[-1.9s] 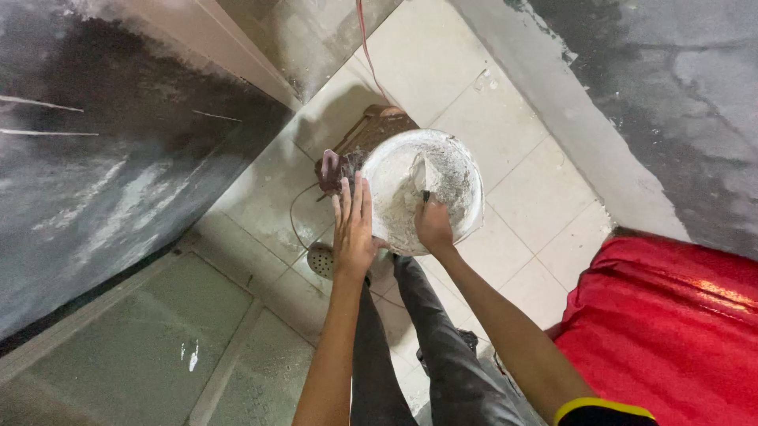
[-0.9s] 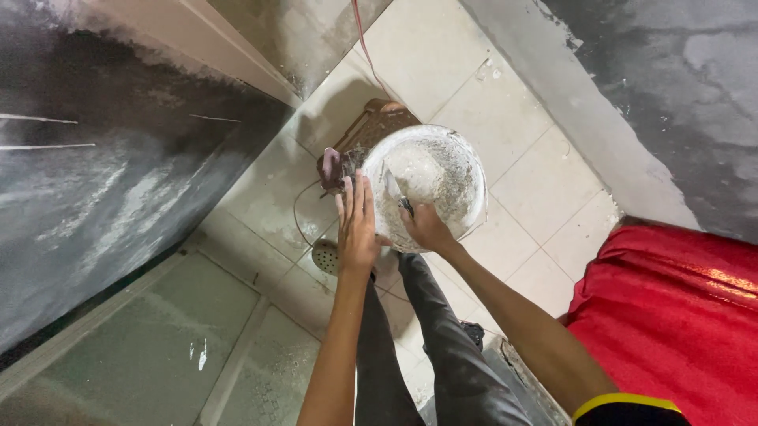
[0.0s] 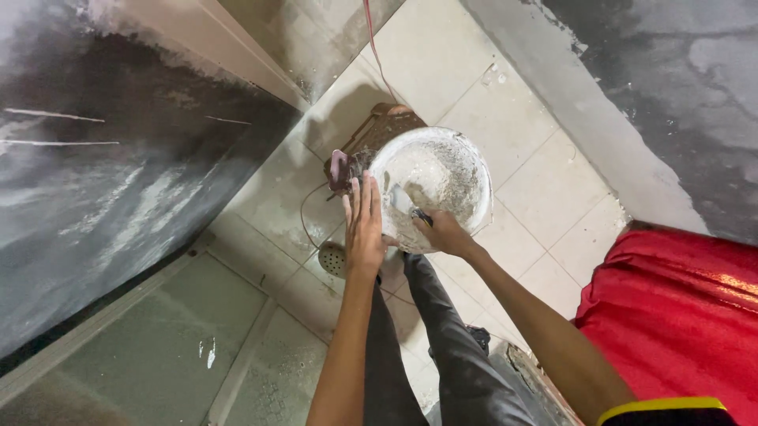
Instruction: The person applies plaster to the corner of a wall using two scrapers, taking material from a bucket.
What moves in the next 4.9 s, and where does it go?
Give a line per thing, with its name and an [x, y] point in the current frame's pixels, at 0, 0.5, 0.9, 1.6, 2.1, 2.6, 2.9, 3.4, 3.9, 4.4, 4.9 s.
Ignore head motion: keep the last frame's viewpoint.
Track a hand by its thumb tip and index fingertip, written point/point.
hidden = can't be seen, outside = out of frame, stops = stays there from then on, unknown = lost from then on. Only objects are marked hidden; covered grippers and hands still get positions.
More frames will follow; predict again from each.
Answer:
putty knife with black and yellow handle: [413, 209] [402, 217] [410, 224] [336, 194] [259, 141] [239, 143] [252, 135] [259, 142] [256, 151] [253, 153] [269, 152]
left hand: [396, 244]/[371, 177] [336, 222]/[302, 188] [292, 228]/[258, 193] [242, 205]/[217, 162] [176, 205]/[183, 149] [165, 198]/[178, 157] [172, 194]/[182, 163] [176, 196]/[188, 164] [179, 199]/[189, 162] [189, 202]/[191, 163] [193, 205]/[193, 164]
right hand: [414, 220]/[416, 216] [410, 223]/[402, 230] [420, 234]/[403, 240] [336, 210]/[330, 195] [259, 155]/[257, 148] [233, 155]/[242, 142] [244, 147]/[254, 135] [250, 150]/[255, 144] [250, 166]/[255, 156] [244, 169]/[255, 159] [265, 167]/[277, 159]

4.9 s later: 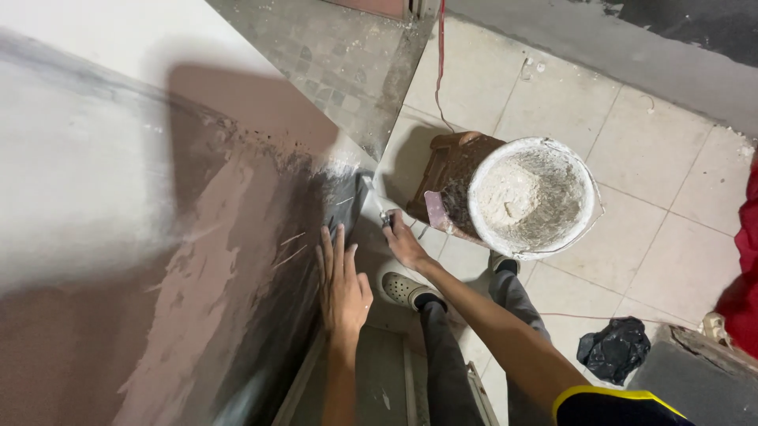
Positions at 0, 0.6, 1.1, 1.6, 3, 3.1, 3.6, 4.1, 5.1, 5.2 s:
putty knife with black and yellow handle: [383, 213] [385, 202] [384, 203] [381, 202] [368, 212] [362, 220] [383, 207] [384, 197] [442, 237] [470, 237]
left hand: [361, 273]/[352, 242] [363, 269]/[355, 235] [364, 268]/[354, 233] [366, 265]/[353, 229] [360, 272]/[342, 234] [363, 275]/[341, 236] [368, 281]/[338, 248] [370, 280]/[345, 245] [393, 311]/[358, 280] [418, 319]/[385, 288]
right hand: [385, 226]/[389, 217] [386, 214]/[389, 209] [386, 216]/[388, 209] [381, 215]/[386, 204] [368, 230]/[369, 222] [368, 241]/[365, 227] [388, 228]/[393, 216] [379, 210]/[387, 203] [447, 260]/[451, 212] [483, 264]/[484, 232]

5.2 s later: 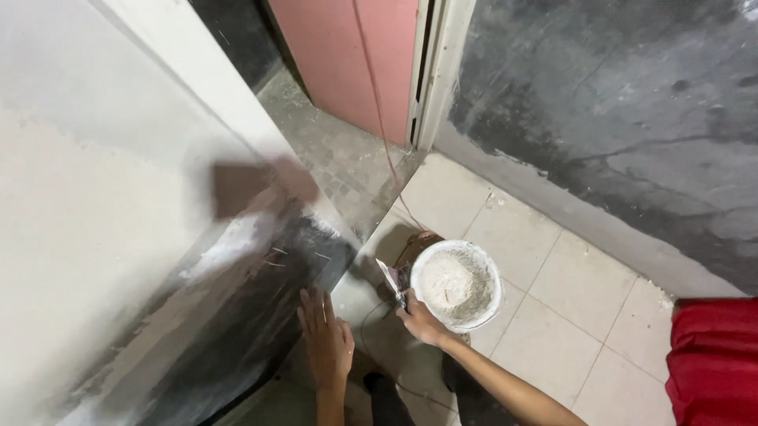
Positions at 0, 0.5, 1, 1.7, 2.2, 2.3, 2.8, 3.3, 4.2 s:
putty knife with black and yellow handle: [397, 291] [475, 312] [538, 335] [584, 272] [540, 259] [532, 257] [453, 276] [445, 286] outside
white plaster bucket: [455, 285] [455, 285] [455, 285] [455, 285] [455, 285] [455, 285] [455, 285] [455, 285] [450, 265]
brown plastic stool: [413, 254] [413, 254] [413, 254] [413, 254] [413, 254] [413, 254] [413, 254] [413, 254] [422, 315]
left hand: [338, 320]/[323, 291] [421, 351]/[397, 329] [498, 385]/[473, 359] [546, 340]/[511, 333] [522, 349]/[494, 353] [517, 354]/[490, 360] [508, 353]/[489, 373] [494, 320]/[487, 343] [467, 314]/[462, 324]
right hand: [401, 310]/[409, 292] [478, 325]/[480, 307] [540, 351]/[536, 342] [600, 284]/[591, 272] [555, 265]/[543, 252] [546, 262]/[534, 249] [466, 271]/[448, 265] [450, 280]/[442, 282] [403, 271]/[401, 271]

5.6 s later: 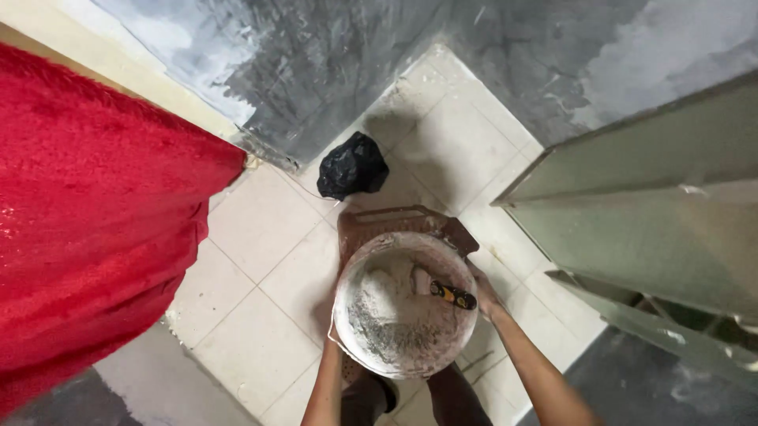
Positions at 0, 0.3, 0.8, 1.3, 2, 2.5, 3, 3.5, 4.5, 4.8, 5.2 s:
putty knife with black and yellow handle: [437, 289] [437, 289] [437, 289] [437, 289] [433, 227] [435, 236] [443, 261] [443, 256] [475, 314] [481, 322] [481, 324]
wide pinkish scraper: [459, 237] [459, 237] [459, 237] [447, 144] [356, 205] [329, 246] [399, 272] [461, 291] [490, 335] [481, 334] [468, 316]
white plaster bucket: [405, 304] [408, 261] [405, 250] [409, 235] stops
brown plastic stool: [391, 226] [387, 190] [391, 179] [363, 216] stops
left hand: [351, 286]/[356, 277] [359, 254]/[363, 249] [359, 241]/[362, 239] [364, 163]/[358, 160] [343, 216]/[336, 214] [322, 257]/[315, 254] [381, 311]/[387, 284] [445, 307]/[443, 284] [480, 408]/[487, 342] [493, 387]/[485, 339] [478, 379]/[468, 321]
right hand: [456, 277]/[455, 268] [455, 226]/[452, 218] [455, 207]/[456, 200] [459, 161]/[457, 162] [440, 221]/[444, 208] [448, 238]/[448, 209] [446, 317]/[443, 296] [440, 295]/[438, 278] [503, 358]/[486, 355] [511, 375]/[492, 363] [501, 380]/[500, 389]

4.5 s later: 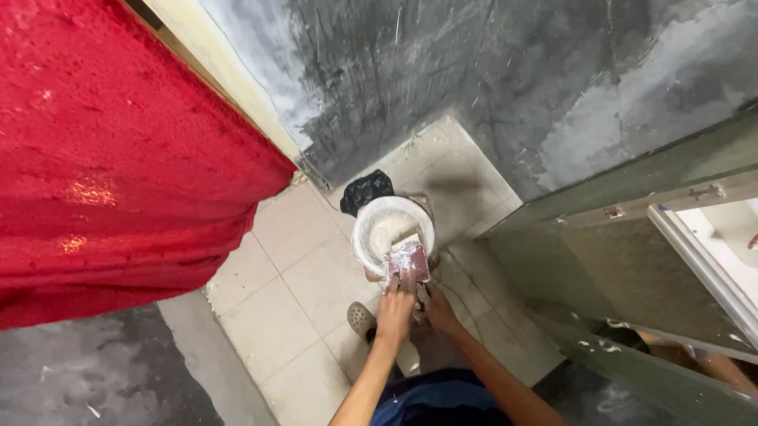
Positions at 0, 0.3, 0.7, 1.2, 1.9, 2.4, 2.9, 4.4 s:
putty knife with black and yellow handle: [424, 288] [425, 291] [423, 291] [434, 272] [414, 274] [417, 285] [417, 284] [419, 255]
wide pinkish scraper: [407, 262] [406, 266] [404, 259] [376, 242] [396, 245] [403, 251] [398, 257] [383, 236]
left hand: [400, 306]/[408, 271] [410, 299]/[410, 272] [404, 295]/[403, 263] [355, 269]/[368, 246] [381, 271]/[387, 250] [403, 279]/[403, 256] [393, 280]/[397, 257] [386, 269]/[390, 248]
right hand: [418, 285]/[412, 286] [420, 292]/[413, 290] [413, 293]/[414, 301] [425, 278]/[424, 284] [401, 269]/[408, 265] [405, 282]/[407, 268] [406, 273]/[409, 268] [396, 255]/[403, 255]

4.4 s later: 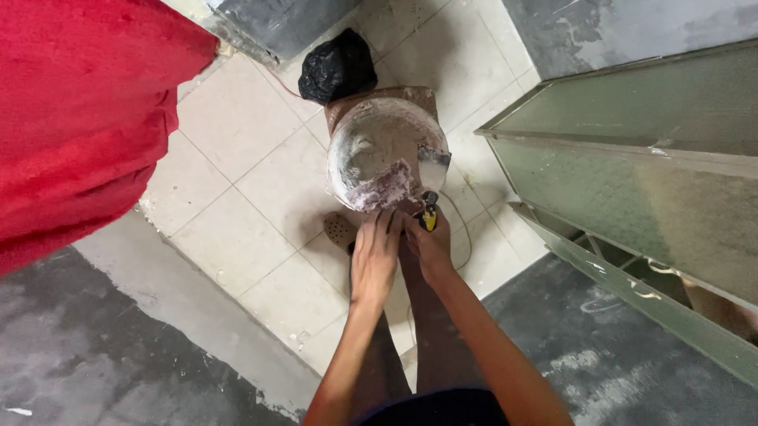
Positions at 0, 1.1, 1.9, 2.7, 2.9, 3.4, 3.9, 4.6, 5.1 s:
putty knife with black and yellow handle: [430, 199] [400, 230] [418, 228] [413, 217] [412, 224] [426, 240] [456, 268] [435, 332] [434, 283]
wide pinkish scraper: [381, 189] [381, 180] [390, 193] [390, 200] [388, 193] [381, 180] [364, 240] [341, 302] [338, 262]
left hand: [389, 245]/[395, 213] [374, 220]/[381, 191] [371, 243]/[387, 211] [384, 243]/[393, 213] [386, 238]/[390, 210] [355, 232]/[365, 198] [322, 287]/[328, 264] [316, 328]/[314, 300] [299, 294]/[294, 263]
right hand: [403, 218]/[414, 217] [399, 240]/[395, 237] [412, 227]/[409, 234] [406, 223]/[417, 213] [403, 232]/[416, 216] [421, 257]/[431, 244] [461, 282]/[445, 284] [430, 359]/[443, 321] [429, 308]/[448, 273]

